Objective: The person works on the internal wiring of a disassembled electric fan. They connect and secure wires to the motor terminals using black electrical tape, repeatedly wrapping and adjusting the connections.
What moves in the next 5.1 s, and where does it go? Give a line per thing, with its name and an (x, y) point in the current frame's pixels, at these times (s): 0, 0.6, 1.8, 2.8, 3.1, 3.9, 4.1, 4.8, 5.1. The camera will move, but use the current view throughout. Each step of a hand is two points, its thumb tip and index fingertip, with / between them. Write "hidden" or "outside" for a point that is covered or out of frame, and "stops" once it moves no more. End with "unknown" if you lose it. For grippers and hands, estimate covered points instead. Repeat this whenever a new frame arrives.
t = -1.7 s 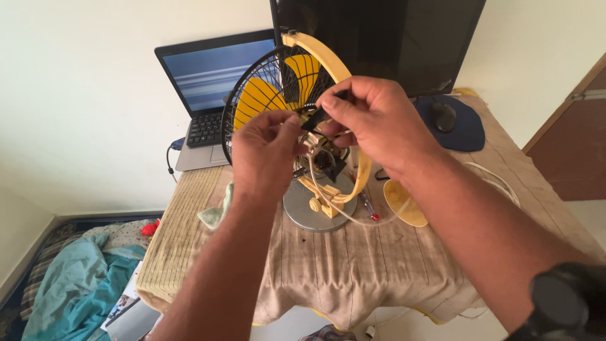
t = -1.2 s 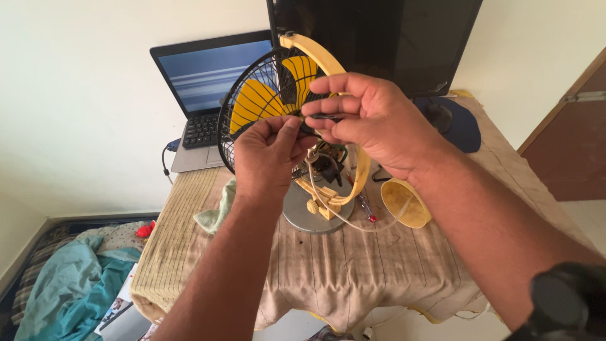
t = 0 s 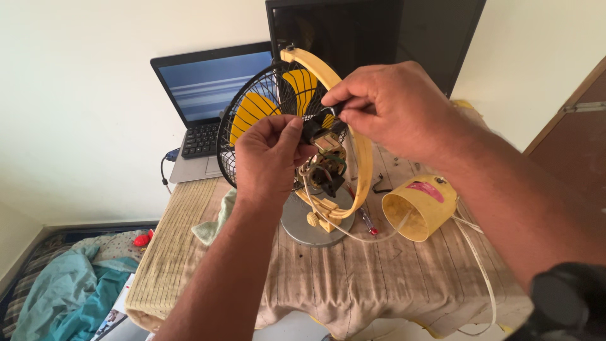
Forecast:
strip of black electrical tape: (318, 120) (326, 113) (306, 105) (316, 99) (318, 99) (313, 102) stops
left hand: (296, 120)/(301, 124) (313, 129)/(313, 128) (295, 131)/(294, 125) (290, 120)/(295, 121) (294, 119)/(303, 125) (309, 129)/(297, 126) (302, 127)/(298, 124) (293, 131)/(298, 134) (292, 131)/(295, 137)
right hand: (342, 114)/(329, 98) (341, 89)/(341, 93) (311, 70)/(317, 74) (328, 67)/(331, 73) (330, 64)/(327, 58) (330, 72)/(319, 85) (328, 75)/(317, 89) (326, 79)/(315, 94) (330, 76)/(321, 85)

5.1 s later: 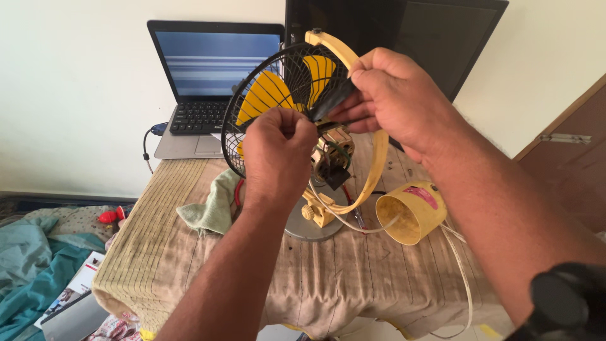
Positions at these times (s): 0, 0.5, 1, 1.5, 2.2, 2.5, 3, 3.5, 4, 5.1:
strip of black electrical tape: (332, 99) (334, 94) (334, 89) (334, 91) (335, 88) (342, 6) (508, 157) (555, 190) (521, 250) (528, 264)
white power cord: (313, 189) (317, 190) (315, 184) (317, 189) (321, 193) (320, 237) (316, 219) (320, 225) (324, 222) (310, 193)
left hand: (305, 121)/(306, 128) (305, 123)/(307, 131) (301, 114)/(308, 118) (309, 105)/(313, 109) (345, 144)/(350, 134) (349, 171)/(348, 161) (323, 162)/(319, 163) (325, 170)/(320, 170) (327, 169)/(324, 170) (300, 142)/(298, 139)
right hand: (356, 70)/(342, 79) (365, 54)/(361, 62) (355, 50)/(356, 58) (346, 51)/(350, 57) (331, 53)/(337, 54) outside (524, 141)/(528, 146) (558, 190)/(561, 193) (519, 261)/(523, 264) (436, 230)/(430, 207)

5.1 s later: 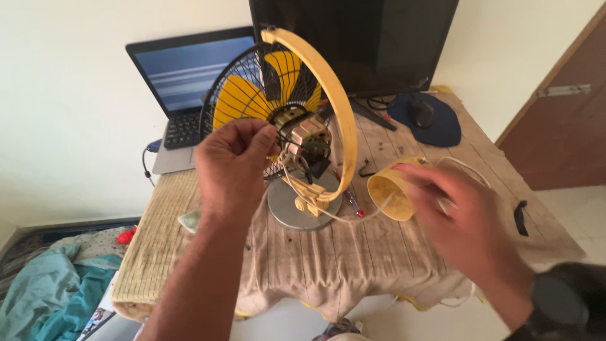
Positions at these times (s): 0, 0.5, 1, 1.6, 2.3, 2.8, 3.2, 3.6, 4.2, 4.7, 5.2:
white power cord: (289, 178) (285, 182) (288, 181) (301, 167) (288, 164) (291, 163) (297, 165) (302, 174) (297, 172) (303, 174) (304, 175)
thin black motor wire: hidden (273, 136) (267, 136) (291, 118) (295, 70) (287, 68) (296, 82) (296, 83) stops
left hand: (270, 131)/(268, 129) (259, 131)/(264, 135) (250, 135)/(248, 133) (259, 122)/(262, 122) (268, 104)/(276, 108) (280, 96)/(285, 100) (297, 93)/(302, 95) (302, 91)/(303, 95) (295, 98)/(300, 101) (297, 92)/(300, 93) (298, 90)/(301, 92)
right hand: (416, 194)/(408, 173) (282, 144)/(276, 135) (279, 141)/(277, 135) (294, 122)/(292, 115) (317, 69)/(312, 56) (294, 63)/(286, 51) (300, 69)/(296, 71) (297, 78)/(322, 82) outside/(334, 8) (298, 77)/(303, 72) (306, 100)/(292, 76)

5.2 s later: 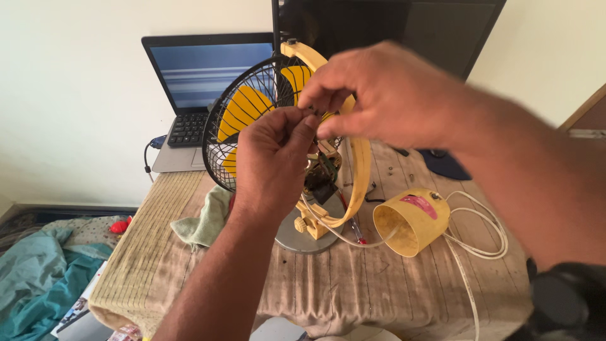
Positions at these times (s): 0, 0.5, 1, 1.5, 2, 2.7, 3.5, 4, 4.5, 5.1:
white power cord: (309, 208) (311, 206) (312, 206) (305, 201) (295, 192) (296, 195) (297, 198) (297, 198) (309, 214) (301, 199)
thin black motor wire: (314, 114) hidden hidden hidden (311, 94) (299, 123) (300, 129) (305, 130) (317, 131) hidden
left hand: (315, 119)/(318, 120) (324, 126)/(329, 126) (326, 125)/(332, 127) (312, 125)/(316, 126) (292, 126)/(297, 129) (298, 131)/(300, 131) (486, 262)/(445, 217) (582, 324)/(570, 279) (319, 149)/(305, 135) (297, 143)/(304, 152)
right hand: (322, 132)/(310, 104) (345, 82)/(348, 77) (332, 118)/(330, 105) (353, 63)/(366, 78) (329, 101)/(330, 93) (304, 136)/(302, 121) (305, 113)/(303, 111) (312, 112)/(314, 112) (308, 115)/(309, 110) (346, 159)/(348, 156)

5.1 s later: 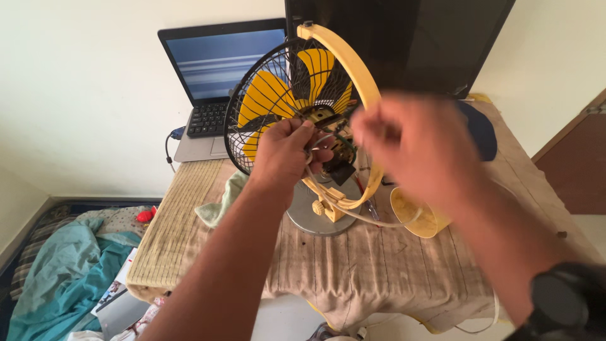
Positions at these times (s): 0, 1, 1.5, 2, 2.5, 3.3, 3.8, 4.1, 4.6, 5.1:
white power cord: (313, 178) (345, 211) (339, 203) (352, 214) (349, 210) (329, 206) (325, 196) (327, 195) stops
left hand: (308, 123)/(314, 131) (342, 127)/(334, 112) (355, 127)/(356, 126) (363, 129)/(360, 127) (366, 130)/(369, 128) (342, 114)/(348, 117) (328, 117)/(334, 120) (316, 110)/(323, 114) (334, 125)/(331, 112) (342, 125)/(338, 110)
right hand: (356, 133)/(358, 130) (375, 102)/(363, 105) (383, 111)/(372, 100) (374, 121)/(373, 125) (380, 122)/(375, 126) (356, 121)/(361, 121) (348, 120)/(355, 124) (349, 114)/(346, 101) (340, 116)/(343, 108) (346, 105)/(345, 117)

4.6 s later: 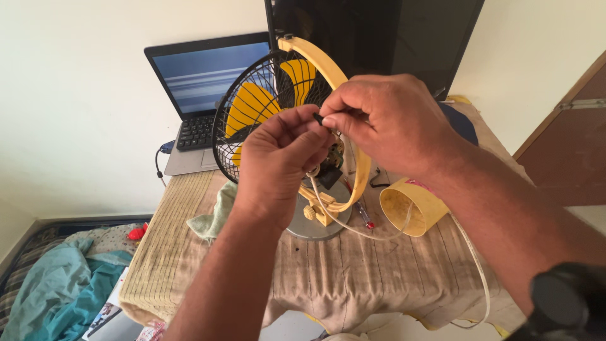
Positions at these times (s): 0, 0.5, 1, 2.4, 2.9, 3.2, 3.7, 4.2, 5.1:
white power cord: (317, 196) (321, 195) (321, 200) (323, 206) (320, 200) (327, 208) (326, 197) (320, 192) (327, 188)
left hand: (319, 127)/(316, 115) (327, 128)/(323, 114) (321, 121)/(320, 118) (328, 128)/(317, 103) (321, 142)/(317, 136) (323, 143)/(321, 144) (316, 146)/(312, 155) (314, 137)/(312, 145) (310, 139)/(306, 135)
right hand: (325, 118)/(327, 111) (330, 108)/(330, 120) (328, 114)/(329, 119) (328, 137)/(338, 130) (326, 145)/(327, 136) (330, 152)/(323, 148) (327, 142)/(333, 137) (320, 139)/(314, 130) (318, 136)/(308, 128)

